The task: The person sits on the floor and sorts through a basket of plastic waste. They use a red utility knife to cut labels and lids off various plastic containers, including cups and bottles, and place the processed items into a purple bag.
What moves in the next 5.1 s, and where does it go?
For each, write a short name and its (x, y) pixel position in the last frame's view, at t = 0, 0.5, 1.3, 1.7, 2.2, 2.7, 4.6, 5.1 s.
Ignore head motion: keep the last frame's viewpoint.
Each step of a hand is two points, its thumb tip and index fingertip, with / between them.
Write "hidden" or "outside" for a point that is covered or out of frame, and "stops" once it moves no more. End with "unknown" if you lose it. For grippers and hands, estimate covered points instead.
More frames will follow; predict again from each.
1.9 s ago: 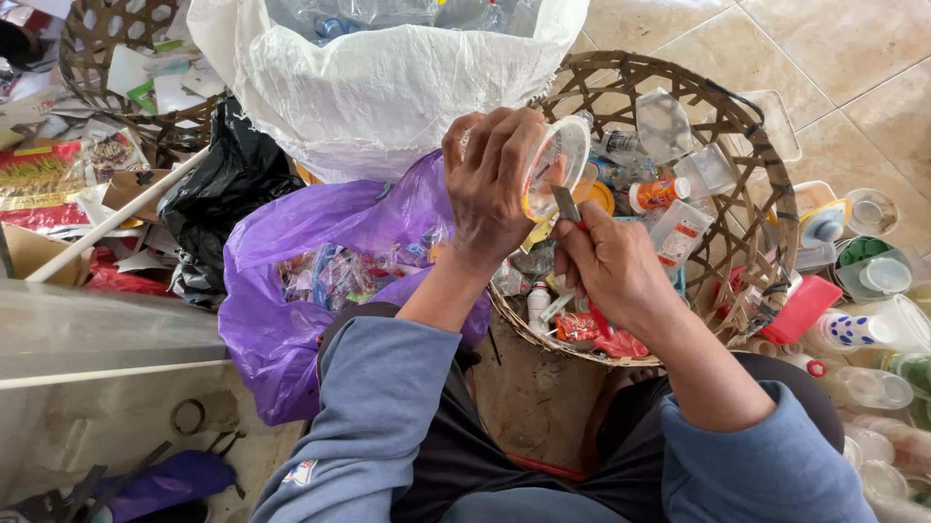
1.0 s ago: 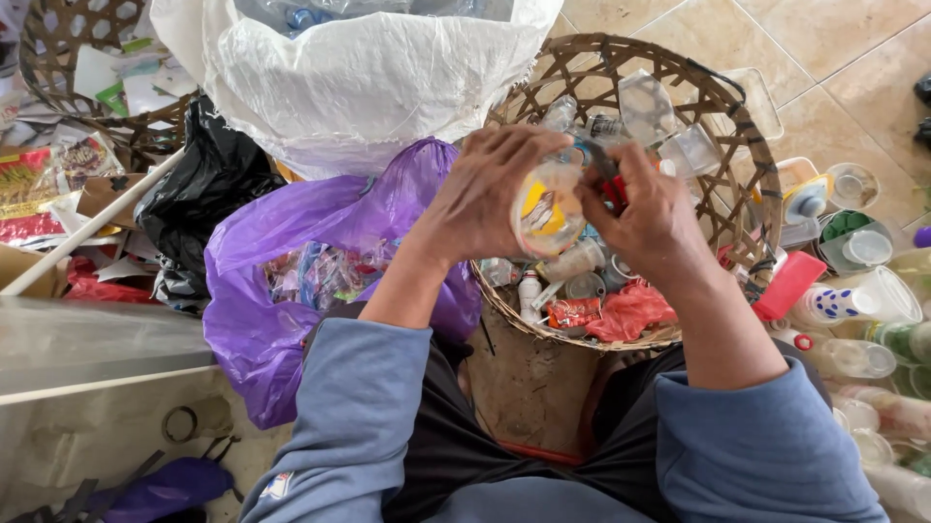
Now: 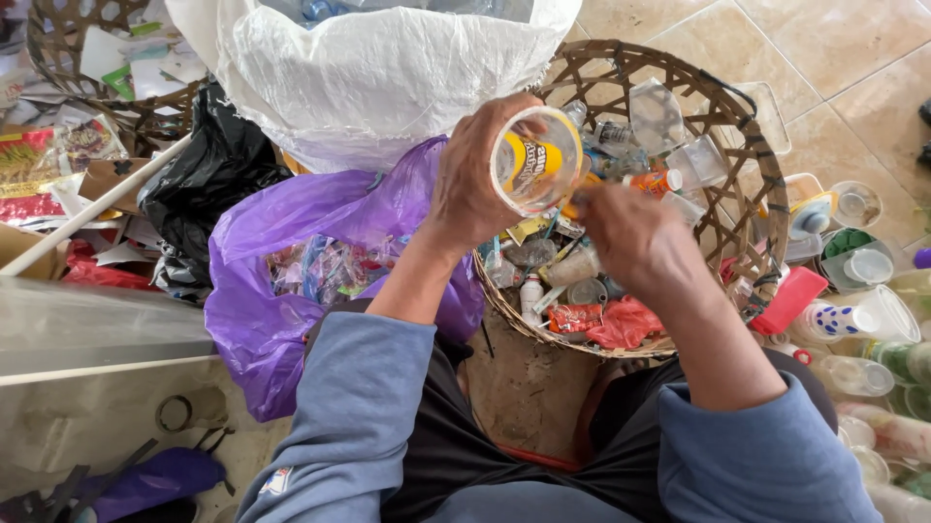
red utility knife: (585, 192) (579, 196) (583, 193) (673, 199) (789, 233) (823, 278) (852, 404) outside
clear plastic cup with yellow label: (535, 160) (535, 160) (539, 162) (557, 161) (695, 171) (737, 281) (811, 408) (833, 421)
left hand: (563, 183)/(536, 102) (556, 156)/(534, 102) (558, 169)/(531, 102) (601, 211)/(559, 89) (629, 194)/(604, 48) (590, 130)/(580, 53) unknown
right hand: (579, 203)/(594, 210) (573, 202)/(577, 215) (571, 211)/(583, 216) (659, 176)/(648, 157) (742, 217)/(775, 193) (768, 300)/(786, 276) (810, 409)/(851, 390) outside

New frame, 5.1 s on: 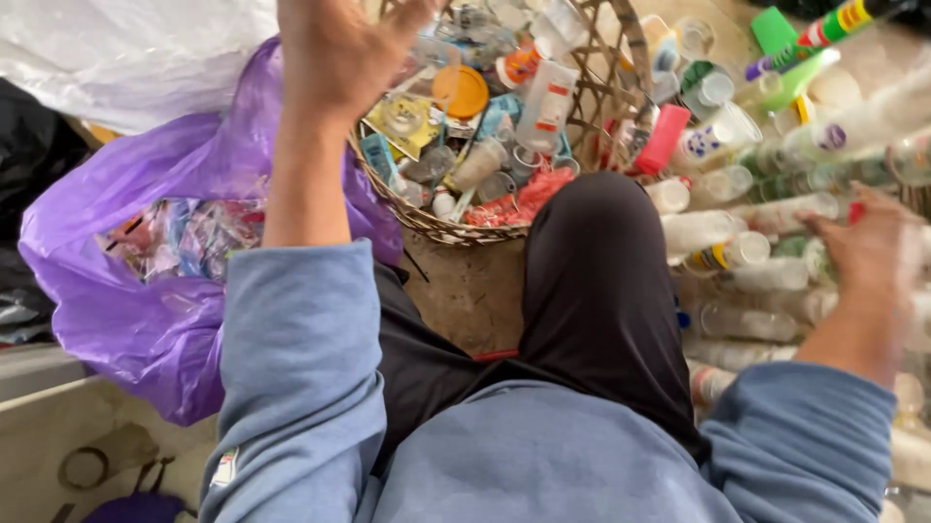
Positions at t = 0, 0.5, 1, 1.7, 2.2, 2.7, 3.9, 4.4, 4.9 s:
red utility knife: (855, 212) (577, 49) hidden hidden outside outside (421, 53) (449, 80) (475, 39)
orange drink cup: (521, 64) (521, 64) (521, 64) (523, 14) outside (374, 20) (392, 43) (384, 32) (400, 54)
clear bottle with red and white label: (548, 105) (548, 105) (533, 123) (476, 136) stops
right hand: (794, 213)/(848, 194) (566, 60)/(573, 55) (554, 104)/(560, 79) (546, 32)/outside outside (498, 25)/outside (448, 76)/(396, 29) (479, 96)/(441, 54) (544, 49)/(487, 23)

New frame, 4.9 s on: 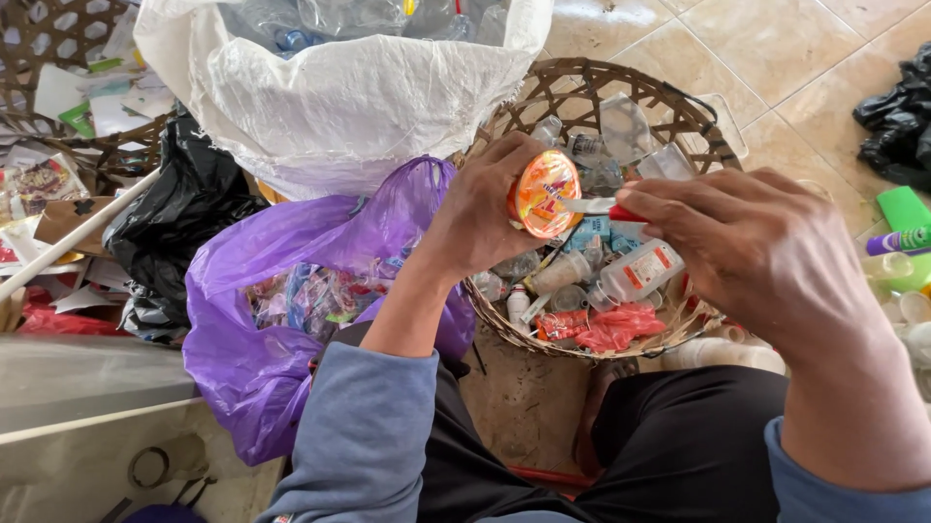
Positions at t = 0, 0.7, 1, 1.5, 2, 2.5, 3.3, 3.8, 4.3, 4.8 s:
red utility knife: (618, 209) (617, 209) (641, 232) (588, 238) (589, 210) (607, 214) (604, 212) (588, 225) (596, 231) (600, 236)
orange drink cup: (544, 195) (557, 210) (549, 211) (539, 235) (492, 258) (425, 276) (501, 239) (519, 252) (519, 246) (522, 244)
left hand: (560, 231)/(559, 161) (556, 246)/(566, 190) (555, 247)/(562, 192) (560, 284)/(569, 211) (582, 276)/(569, 201) (572, 285)/(561, 193) (529, 266)/(545, 191) (546, 272)/(554, 210) (550, 265)/(544, 205) (541, 249)/(546, 200)
right hand: (677, 229)/(633, 203) (657, 225)/(630, 195) (644, 242)/(628, 206) (573, 273)/(559, 247) (558, 255)/(571, 252) (570, 252)/(569, 233) (621, 221)/(616, 202) (611, 222)/(604, 211) (626, 223)/(613, 222) (618, 235)/(607, 229)

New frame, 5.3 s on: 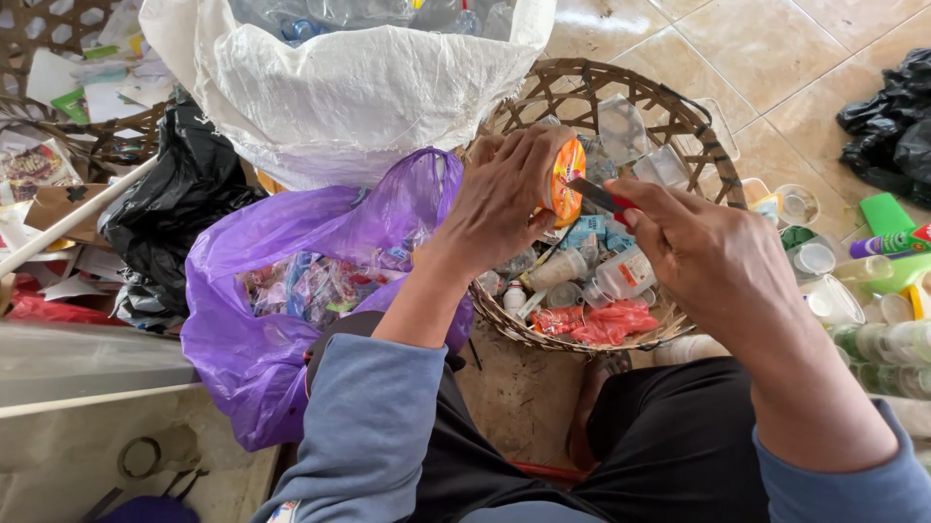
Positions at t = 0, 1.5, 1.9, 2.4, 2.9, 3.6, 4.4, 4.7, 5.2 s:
red utility knife: (611, 200) (623, 209) (610, 202) (624, 182) (635, 181) (620, 206) (633, 185) (612, 212) (599, 197)
orange drink cup: (563, 182) (573, 186) (572, 197) (579, 190) (581, 189) (573, 193) (557, 218) (534, 257) (547, 240)
left hand: (549, 211)/(567, 133) (579, 224)/(570, 141) (586, 224)/(579, 161) (582, 210)/(581, 226) (579, 187)/(571, 213) (579, 188)/(580, 209) (573, 195)/(573, 198) (562, 200)/(552, 209) (557, 202)/(566, 194)
right hand: (641, 218)/(619, 183) (607, 230)/(612, 197) (598, 234)/(593, 156) (586, 230)/(604, 164) (588, 219)/(611, 173) (584, 229)/(600, 227) (590, 229)/(588, 207) (584, 237)/(583, 217) (586, 246)/(581, 214)

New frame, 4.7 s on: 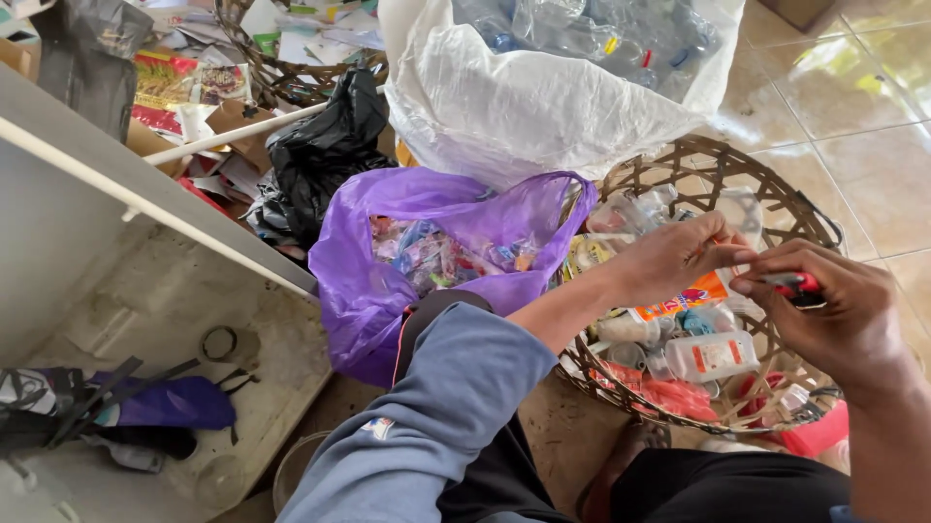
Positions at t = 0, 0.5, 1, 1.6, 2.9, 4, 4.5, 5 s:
red utility knife: (786, 283) (763, 268) (770, 284) (759, 331) (779, 310) (815, 306) (786, 286) (833, 307)
orange drink cup: (684, 296) (693, 288) (700, 286) (674, 307) (706, 302) (699, 313) (695, 303) (712, 317)
left hand: (748, 253)/(718, 261) (730, 255)/(730, 253) (740, 251)/(750, 255) (726, 231)/(736, 226) (757, 225)/(752, 268) (746, 242)/(745, 281) (762, 235)/(727, 265) (778, 224)/(754, 284)
right hand: (743, 297)/(752, 278) (730, 307)/(736, 277) (733, 304)/(743, 289) (740, 345)/(729, 339) (729, 299)/(743, 307) (740, 304)/(759, 312) (735, 296)/(753, 302) (759, 301)/(775, 311)

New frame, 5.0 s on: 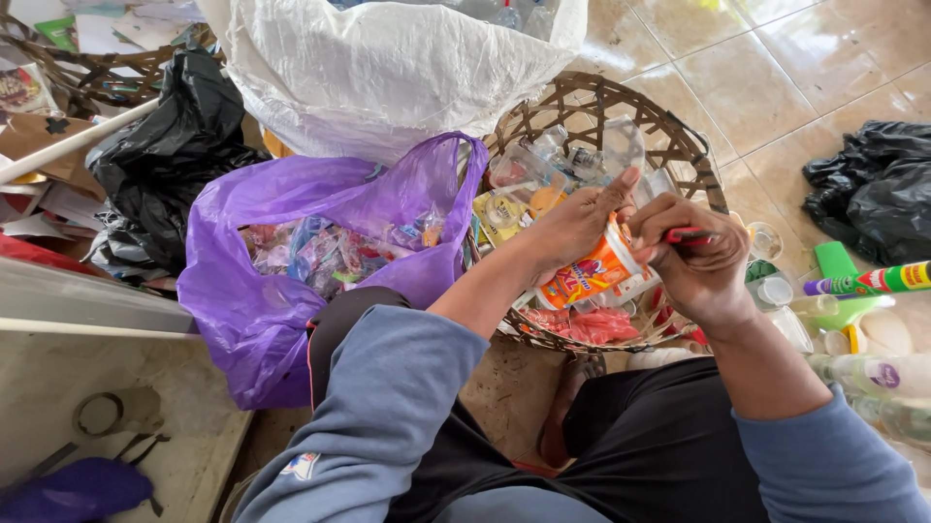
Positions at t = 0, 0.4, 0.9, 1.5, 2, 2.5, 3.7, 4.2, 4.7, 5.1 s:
red utility knife: (687, 237) (671, 215) (670, 250) (691, 230) (678, 246) (671, 226) (618, 250) (674, 241) (620, 232) (617, 246)
orange drink cup: (591, 270) (581, 252) (588, 268) (608, 216) (603, 217) (610, 218) (573, 214) (556, 177) (571, 205) (577, 212)
left hand: (626, 167)/(621, 228) (622, 207)/(616, 221) (637, 232)/(614, 239) (625, 269)/(622, 182) (586, 253)/(615, 190) (621, 256)/(634, 204) (590, 231)/(586, 182) (565, 191)/(559, 136) (579, 239)/(584, 172) (573, 246)/(595, 176)
right hand: (626, 246)/(642, 251) (624, 244)/(635, 226) (616, 254)/(631, 254) (636, 219)/(647, 215) (634, 229)/(627, 212) (624, 245)/(637, 243) (617, 231)/(605, 241) (617, 219)/(618, 229) (577, 232)/(581, 222) (572, 245)/(576, 236)

